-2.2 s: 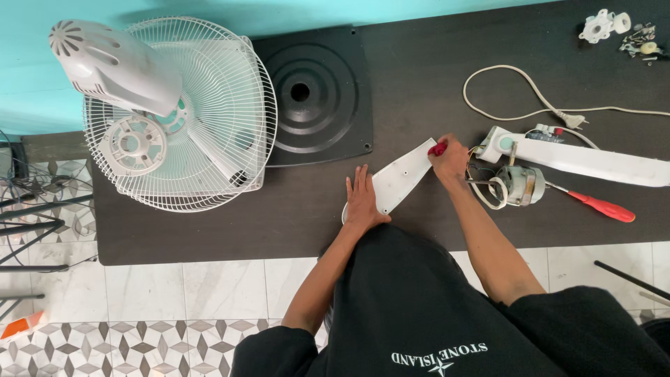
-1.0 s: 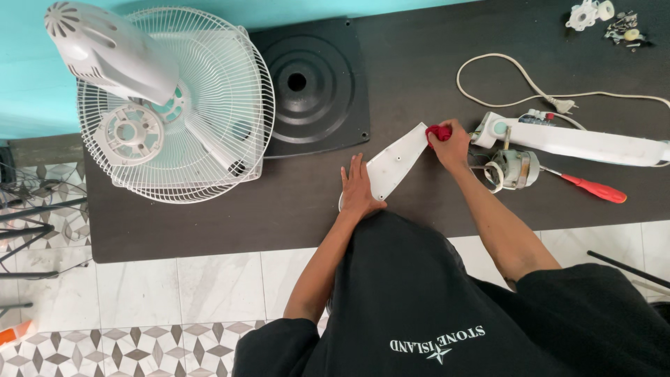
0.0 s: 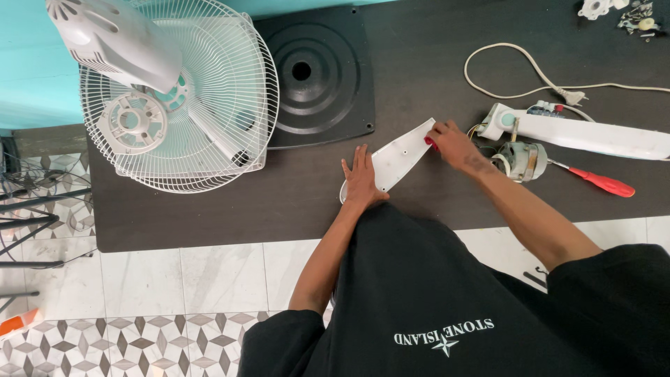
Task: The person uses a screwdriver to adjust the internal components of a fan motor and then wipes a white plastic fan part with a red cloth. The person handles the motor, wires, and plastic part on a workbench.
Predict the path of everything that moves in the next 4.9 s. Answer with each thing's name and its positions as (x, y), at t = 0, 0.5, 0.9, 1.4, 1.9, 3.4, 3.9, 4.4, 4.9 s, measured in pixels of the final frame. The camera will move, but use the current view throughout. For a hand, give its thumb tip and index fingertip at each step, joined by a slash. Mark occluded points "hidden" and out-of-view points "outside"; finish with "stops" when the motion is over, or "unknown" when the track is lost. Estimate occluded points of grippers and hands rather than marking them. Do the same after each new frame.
white tapered plastic fan cover: (394, 160) (395, 162) (394, 162) (393, 162) (392, 160) (393, 159) (392, 160) (395, 164) (380, 165)
red cloth: (430, 141) (422, 151) (424, 151) (415, 164) (401, 172) (397, 174) (395, 173) (384, 181) (355, 182)
left hand: (387, 198)/(369, 154) (386, 198)/(369, 154) (385, 198)/(369, 154) (385, 197)/(368, 153) (386, 198)/(367, 153) (388, 198)/(369, 154) (388, 200)/(368, 153) (374, 206)/(358, 158) (353, 209)/(339, 168)
right hand: (445, 151)/(429, 138) (433, 158)/(420, 152) (431, 159)/(416, 150) (424, 172)/(407, 158) (412, 179)/(399, 173) (409, 176)/(394, 173) (407, 177)/(392, 174) (389, 184)/(380, 174) (349, 188)/(348, 178)

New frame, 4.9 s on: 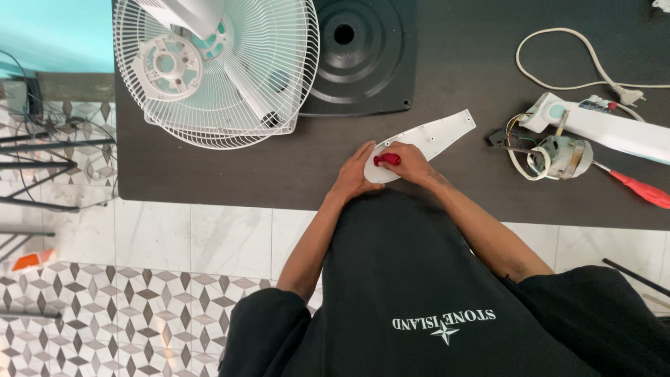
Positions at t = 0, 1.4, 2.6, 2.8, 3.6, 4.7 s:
white tapered plastic fan cover: (417, 143) (455, 121) (511, 124) (514, 129) (550, 161) (566, 153)
red cloth: (387, 159) (467, 139) (525, 132) (526, 121) (586, 148) (584, 136)
left hand: (383, 187)/(373, 143) (422, 148)/(438, 119) (505, 146)/(500, 126) (506, 148)/(507, 129) (542, 163)/(549, 156) (550, 155)/(558, 151)
right hand: (381, 165)/(381, 154) (461, 131)/(461, 118) (518, 124)/(509, 118) (518, 115)/(509, 112) (558, 152)/(560, 148) (562, 137)/(558, 137)

